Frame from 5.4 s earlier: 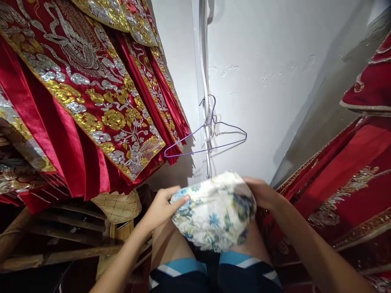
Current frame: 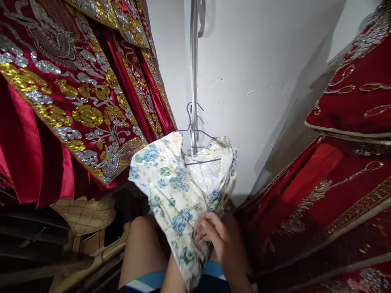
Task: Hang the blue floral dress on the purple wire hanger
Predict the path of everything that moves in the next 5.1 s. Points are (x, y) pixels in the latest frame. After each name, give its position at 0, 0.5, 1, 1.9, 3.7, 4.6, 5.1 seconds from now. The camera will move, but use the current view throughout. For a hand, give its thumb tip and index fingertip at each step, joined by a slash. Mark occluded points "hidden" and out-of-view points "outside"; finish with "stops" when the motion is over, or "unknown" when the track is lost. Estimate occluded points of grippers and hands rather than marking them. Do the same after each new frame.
blue floral dress: (183, 195) (176, 190) (173, 197) (182, 187) (205, 187) (210, 225) (215, 258)
right hand: (202, 220)/(198, 222) (190, 203)/(191, 211) (195, 213)/(201, 227) (190, 165)/(191, 173) (204, 198)/(208, 207) unknown

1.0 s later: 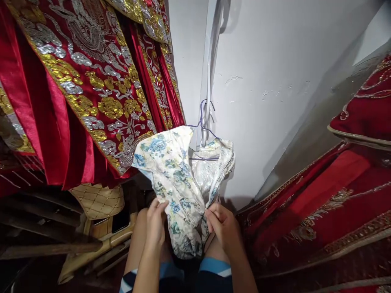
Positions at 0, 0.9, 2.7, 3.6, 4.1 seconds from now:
blue floral dress: (183, 191) (193, 183) (215, 184) (220, 222) (223, 254)
right hand: (205, 208)/(210, 222) (203, 162)/(202, 169) (214, 195)/(217, 205) unknown

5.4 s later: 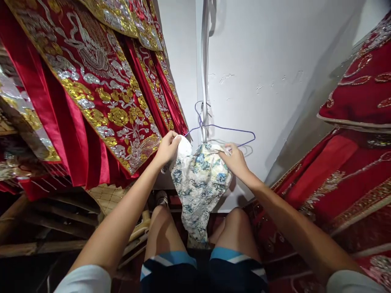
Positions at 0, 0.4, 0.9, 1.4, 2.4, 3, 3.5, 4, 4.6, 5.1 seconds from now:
blue floral dress: (199, 183) (208, 181) (219, 178) (208, 183) (176, 226) (179, 215) (199, 181) (196, 192) (194, 188) (206, 179)
purple wire hanger: (206, 135) (204, 135) (204, 132) (204, 132) (152, 210) (160, 200) (204, 129) (204, 138) stops
left hand: (180, 138)/(178, 141) (180, 139)/(179, 143) (184, 136)/(188, 130) (180, 136)/(179, 139) (181, 152)/(180, 179) (190, 156)/(191, 156) (173, 186)/(176, 180) (176, 200)/(176, 197) (179, 203)/(171, 197) (212, 208)/(212, 215)
right hand: (222, 153)/(226, 148) (235, 145)/(240, 137) (252, 130)/(244, 145) unknown

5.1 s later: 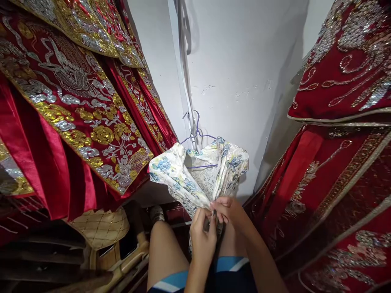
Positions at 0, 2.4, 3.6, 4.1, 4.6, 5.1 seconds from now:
blue floral dress: (202, 187) (221, 240) (205, 207) (199, 199) (204, 198) (206, 202)
purple wire hanger: (195, 148) (195, 148) (195, 148) (204, 149) (207, 147) (202, 148)
left hand: (211, 216)/(212, 224) (219, 217)/(224, 212) (170, 213)/(168, 225) (155, 177)/(158, 174) (169, 159)/(170, 158) (178, 151)/(179, 151)
right hand: (207, 202)/(210, 213) (195, 214)/(199, 230) (210, 163)/(202, 157) (222, 169)/(213, 165) (222, 168)/(225, 175) (240, 163)/(241, 140)

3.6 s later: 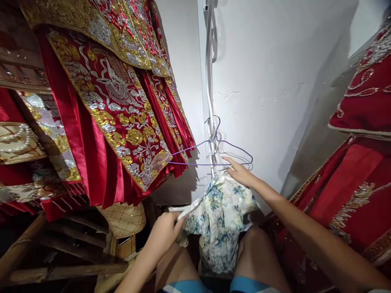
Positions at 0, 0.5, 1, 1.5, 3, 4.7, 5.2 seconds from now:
blue floral dress: (221, 216) (216, 206) (222, 206) (224, 210) (224, 202) (214, 210) (210, 205)
purple wire hanger: (213, 151) (225, 155) (228, 153) (222, 153) (218, 148) hidden (214, 153)
left hand: (186, 216)/(183, 228) (175, 179)/(177, 176) (188, 162)/(189, 161) (198, 155)/(198, 155) (174, 163)/(176, 167) unknown
right hand: (228, 170)/(220, 162) (243, 177)/(232, 173) (242, 177)/(245, 185) (264, 173)/(266, 148) (274, 158)/(260, 160) (252, 219)/(239, 220) (226, 214)/(232, 233)

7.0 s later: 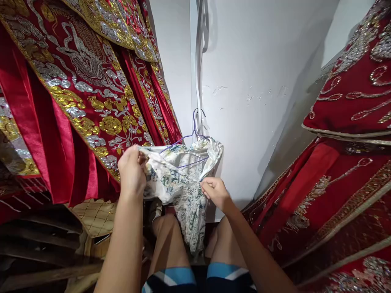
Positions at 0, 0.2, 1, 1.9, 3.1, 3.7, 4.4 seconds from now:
blue floral dress: (186, 186) (191, 190) (210, 203) (200, 222) (213, 240) (196, 198) (202, 202)
purple wire hanger: (192, 146) (190, 151) (191, 150) (191, 150) (191, 150) (201, 151) (204, 152)
right hand: (200, 186)/(203, 194) (199, 203)/(199, 211) (219, 218)/(221, 229) unknown

